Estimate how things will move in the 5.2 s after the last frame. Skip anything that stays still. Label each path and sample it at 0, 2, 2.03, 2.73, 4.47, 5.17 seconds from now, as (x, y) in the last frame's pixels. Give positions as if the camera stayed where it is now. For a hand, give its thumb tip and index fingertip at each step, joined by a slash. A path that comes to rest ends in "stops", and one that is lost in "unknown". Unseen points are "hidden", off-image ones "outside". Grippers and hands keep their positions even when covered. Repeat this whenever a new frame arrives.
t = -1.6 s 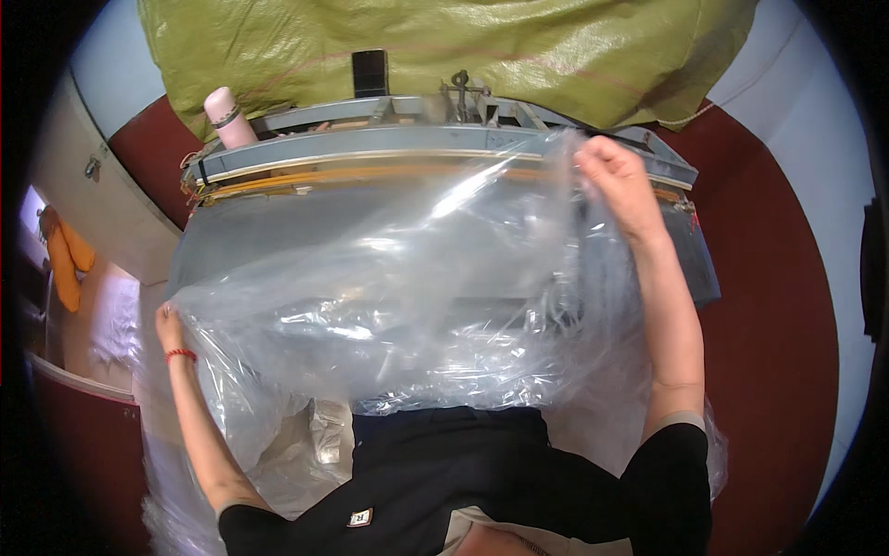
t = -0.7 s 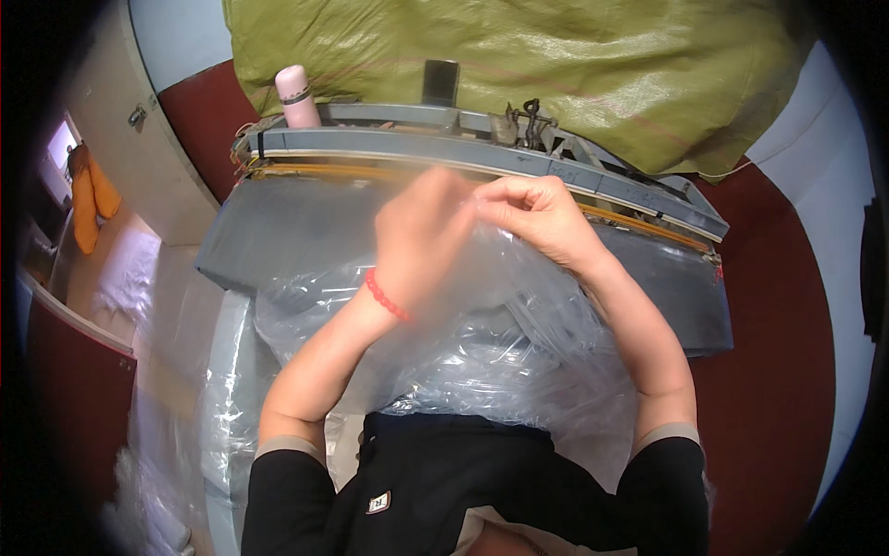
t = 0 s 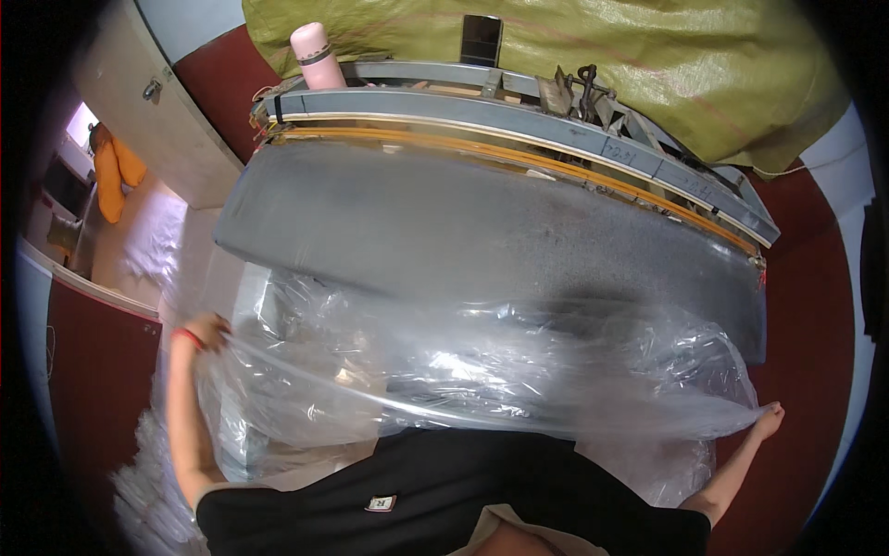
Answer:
clear plastic sheet: (479, 382) (589, 359) (581, 355) (485, 304) (545, 275) (492, 281)
left hand: (222, 338)/(227, 329) (564, 428)/(598, 409) (535, 413)/(568, 387) (405, 230)/(410, 208) (332, 130)/(331, 138) (308, 163)/(308, 159)
right hand: (779, 398)/(777, 403) (755, 304)/(749, 306) (754, 303)/(748, 304) (762, 313)/(759, 318) (738, 241)/(738, 247) (542, 148)/(554, 131)

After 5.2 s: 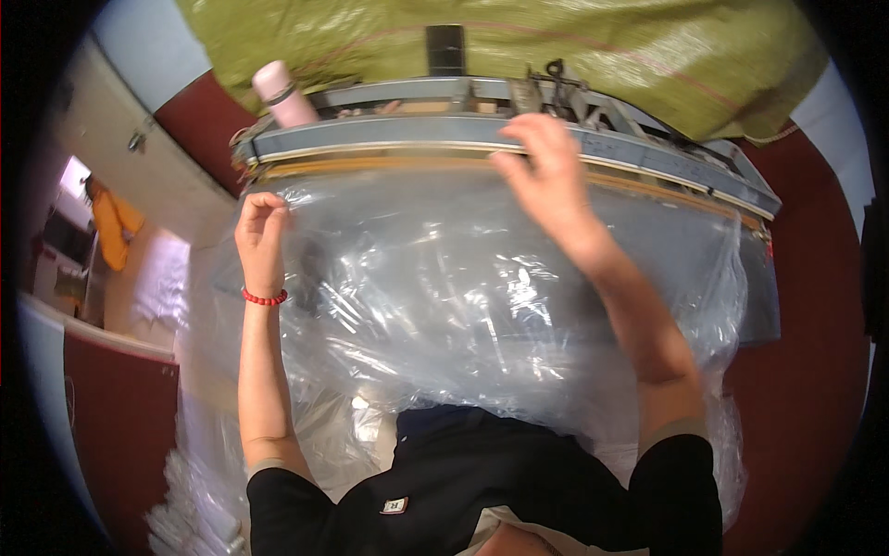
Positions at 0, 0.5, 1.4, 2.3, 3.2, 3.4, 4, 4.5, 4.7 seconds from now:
clear plastic sheet: (479, 299) (483, 340) (502, 396) (473, 305) (601, 337) (594, 363) (502, 354) (470, 314) (466, 325)
left hand: (281, 208)/(280, 205) (346, 379)/(350, 377) (314, 350)/(321, 338) (269, 215)/(254, 201) (661, 416)/(669, 403) (442, 393)/(456, 398) (222, 320)/(230, 313) (302, 216)/(301, 194) (350, 264)/(343, 227)
right hand: (508, 157)/(518, 137) (649, 213)/(649, 216) (790, 319)/(789, 319) (776, 298)/(779, 301) (762, 280)/(767, 286) (767, 289)/(772, 295) (768, 284)/(772, 290) stops

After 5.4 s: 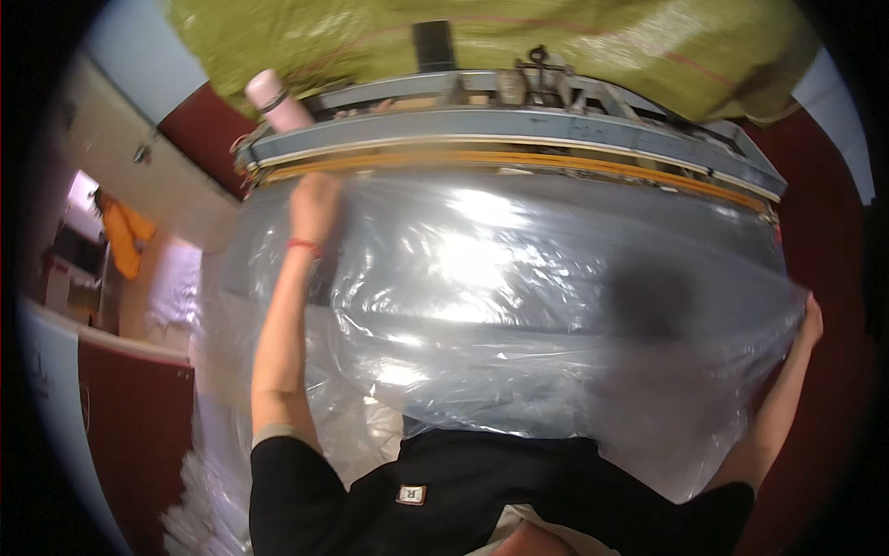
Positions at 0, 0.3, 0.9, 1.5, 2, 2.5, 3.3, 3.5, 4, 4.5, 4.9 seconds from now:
clear plastic sheet: (500, 306) (532, 290) (543, 269) (505, 291) (423, 335) (492, 367) (569, 321) (556, 320) (584, 327) (521, 331) (498, 328)
left hand: (329, 185)/(327, 185) (285, 183)/(291, 190) (281, 175)/(281, 180) (286, 200)/(288, 198) (262, 278)/(262, 270) (289, 361)/(296, 357) (250, 224)/(240, 218) (297, 191)/(295, 190) (654, 409)/(662, 393) (324, 300)/(356, 262) (251, 268)/(260, 256)
right hand: (812, 292)/(807, 290) (780, 227)/(779, 231) (761, 205)/(762, 207) (795, 245)/(794, 242) (385, 219)/(383, 200) (786, 268)/(787, 271) (781, 283)/(785, 290) stops

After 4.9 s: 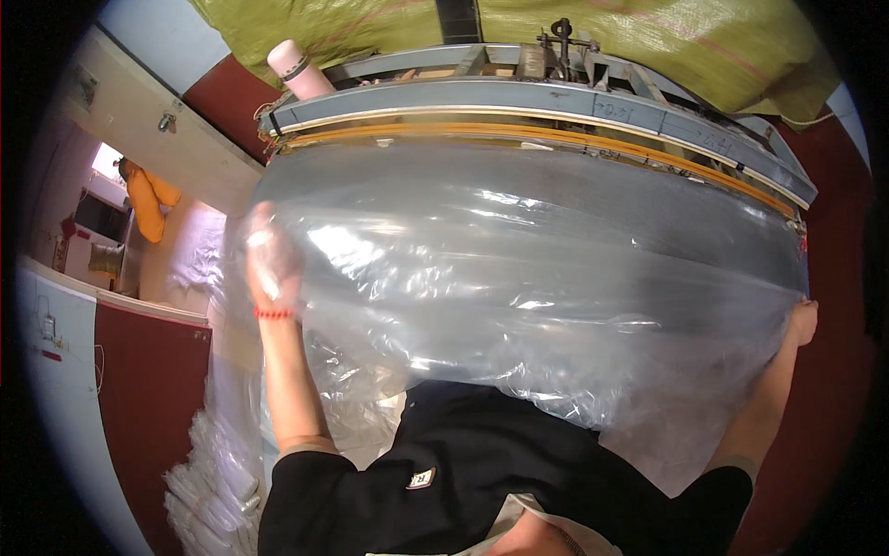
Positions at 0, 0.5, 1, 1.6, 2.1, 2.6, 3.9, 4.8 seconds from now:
clear plastic sheet: (507, 306) (497, 301) (483, 290) (480, 291) (487, 285) (527, 222) (551, 248) (454, 307)
left hand: (263, 230)/(272, 218) (288, 191)/(289, 184) (308, 183)/(306, 167) (325, 179)/(322, 178) (325, 165)/(320, 166) (169, 125)/(165, 134) (276, 148)/(284, 163) (370, 177)/(368, 184)
right hand: (806, 297)/(808, 305) (807, 296)/(809, 304) (808, 298)/(810, 304) (809, 298)/(812, 305) (820, 318)/(819, 324) (828, 228)/(824, 233) (799, 218)/(803, 222) (499, 196)/(490, 150)

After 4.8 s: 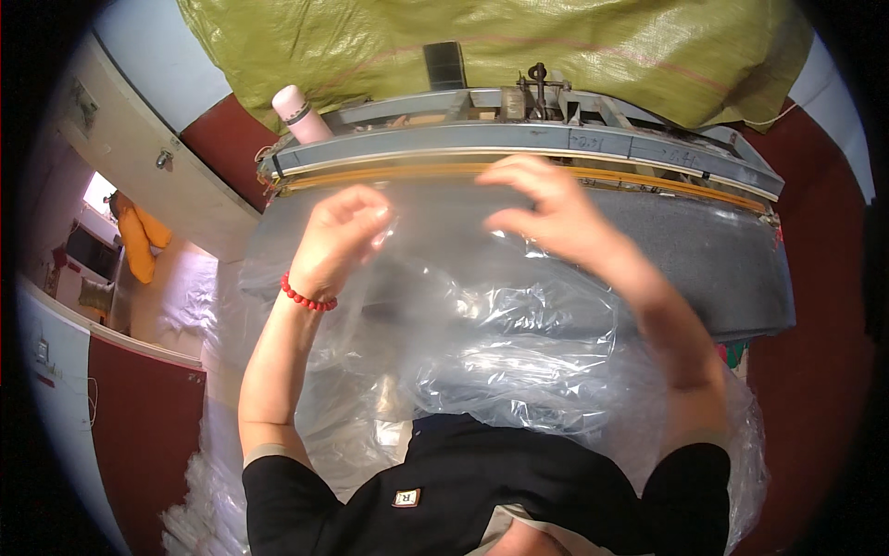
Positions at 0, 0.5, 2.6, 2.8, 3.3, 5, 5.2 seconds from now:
clear plastic sheet: (465, 320) (443, 331) (430, 334) (425, 347) (471, 329) (600, 331) (639, 335)
left hand: (389, 208)/(386, 215) (388, 217)/(385, 214) (390, 237)/(377, 238) (385, 242)/(373, 246) (271, 328)/(274, 326) (681, 413)/(689, 390) (674, 470)/(681, 461)
right hand: (498, 222)/(489, 184) (438, 226)/(442, 216) (423, 241)/(413, 229) (401, 241)/(392, 239) (713, 207)/(710, 203) (781, 272)/(781, 279) (780, 268)/(780, 275)

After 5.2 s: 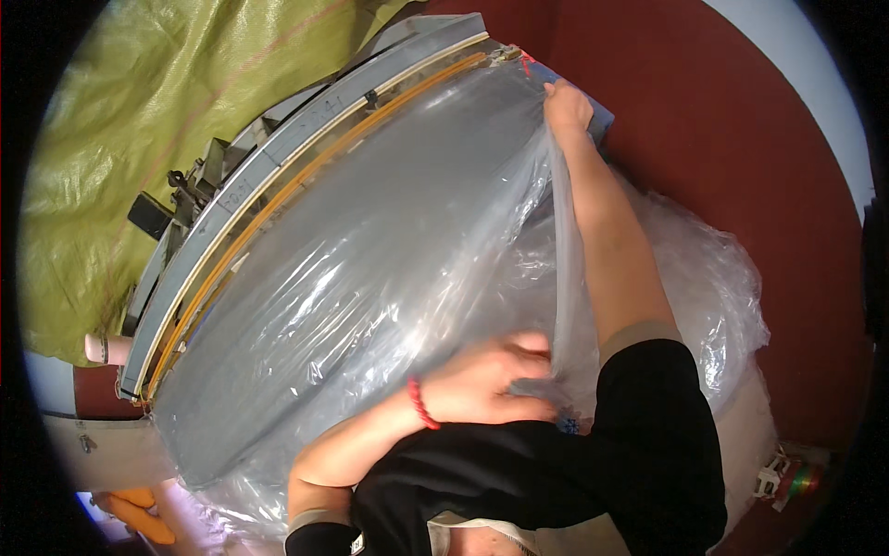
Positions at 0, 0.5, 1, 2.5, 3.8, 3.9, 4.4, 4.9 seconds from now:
clear plastic sheet: (424, 292) (355, 410) (295, 398) (334, 326) (292, 358) (269, 375) (404, 332) (344, 366)
left hand: (550, 401)/(557, 379) (177, 504)/(173, 484) (112, 478)/(109, 479) (165, 350)/(172, 347) (147, 409)/(144, 410) (144, 419)/(140, 421) (254, 475)/(246, 464) (253, 450)/(251, 443)
right hand: (550, 86)/(558, 91) (549, 83)/(556, 88) (548, 84)/(557, 87) (580, 50)/(572, 54) (213, 243)/(212, 229) (230, 268)/(238, 264) (515, 118)/(527, 118) (521, 111)/(535, 114)

